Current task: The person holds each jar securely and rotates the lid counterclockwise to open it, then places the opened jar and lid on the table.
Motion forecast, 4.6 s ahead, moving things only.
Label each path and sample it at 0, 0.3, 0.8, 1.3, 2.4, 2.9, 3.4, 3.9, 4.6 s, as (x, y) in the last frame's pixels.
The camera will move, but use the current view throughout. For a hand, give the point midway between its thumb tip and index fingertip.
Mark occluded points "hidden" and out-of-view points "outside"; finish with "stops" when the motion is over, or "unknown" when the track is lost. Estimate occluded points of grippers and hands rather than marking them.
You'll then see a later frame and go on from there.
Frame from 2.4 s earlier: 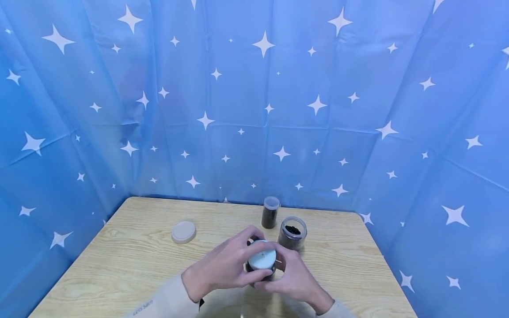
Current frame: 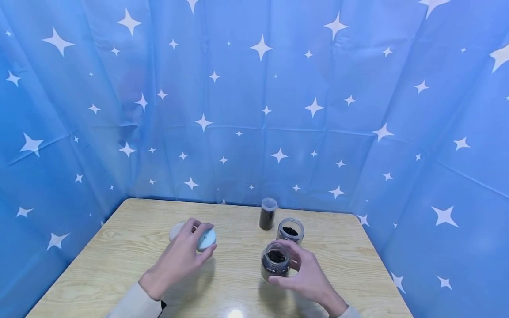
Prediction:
light blue jar lid: (204, 238) (195, 240) (188, 246) (183, 252) (179, 254) (172, 255) stops
short glass jar with dark contents: (275, 264) (277, 264) (280, 264) (283, 263) (292, 263) (296, 264) stops
left hand: (220, 237) (210, 239) (200, 245) (195, 250) (190, 253) (197, 246) (205, 245) (212, 247) (220, 248)
right hand: (277, 260) (279, 260) (283, 260) (286, 258) (293, 259) (298, 262) (299, 264) (297, 265) (300, 261)

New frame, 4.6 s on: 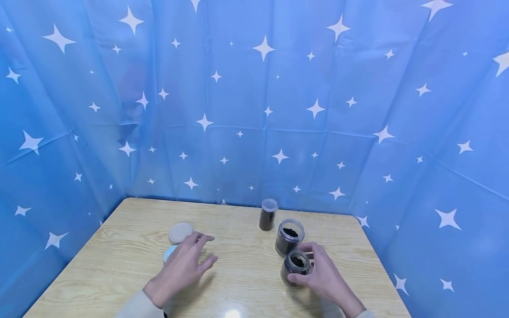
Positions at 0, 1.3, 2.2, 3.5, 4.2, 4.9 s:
slim clear jar with dark contents: (267, 218) (267, 218) (266, 219) (265, 220) (252, 222) (245, 249)
small translucent jar lid: (270, 205) (270, 205) (269, 205) (267, 205) (256, 206) (247, 231)
left hand: (221, 249) (230, 250) (239, 254) (254, 260) (248, 242) (244, 229)
right hand: (300, 262) (290, 212) (276, 205) (272, 212) (257, 213) (246, 237)

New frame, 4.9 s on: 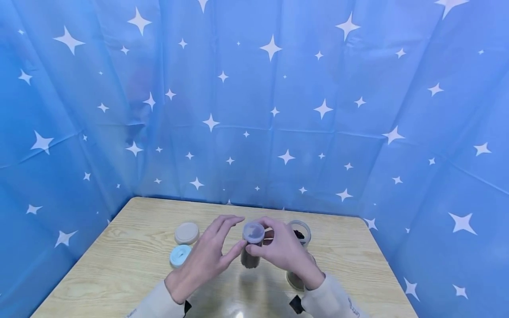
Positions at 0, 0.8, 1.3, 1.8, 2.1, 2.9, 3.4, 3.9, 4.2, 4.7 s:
slim clear jar with dark contents: (251, 251) (255, 276) (255, 281) (254, 284) (255, 285) (258, 284) stops
small translucent jar lid: (254, 232) (254, 260) (254, 264) (254, 266) (254, 269) (256, 269) (255, 266) stops
left hand: (250, 231) (267, 263) (268, 268) (267, 270) (269, 274) (273, 276) (273, 269) stops
right hand: (253, 238) (258, 256) (257, 262) (255, 274) (256, 275) (259, 273) stops

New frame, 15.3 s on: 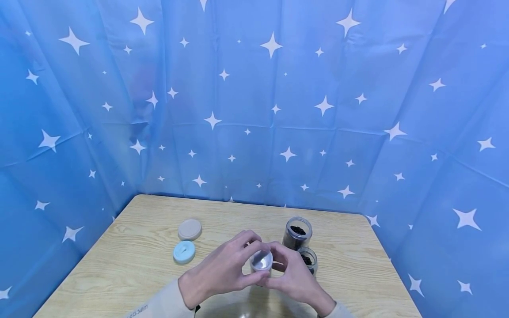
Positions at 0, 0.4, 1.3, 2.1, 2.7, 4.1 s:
left hand: (273, 262) (277, 263) (280, 270) (279, 266) (278, 264) (282, 263)

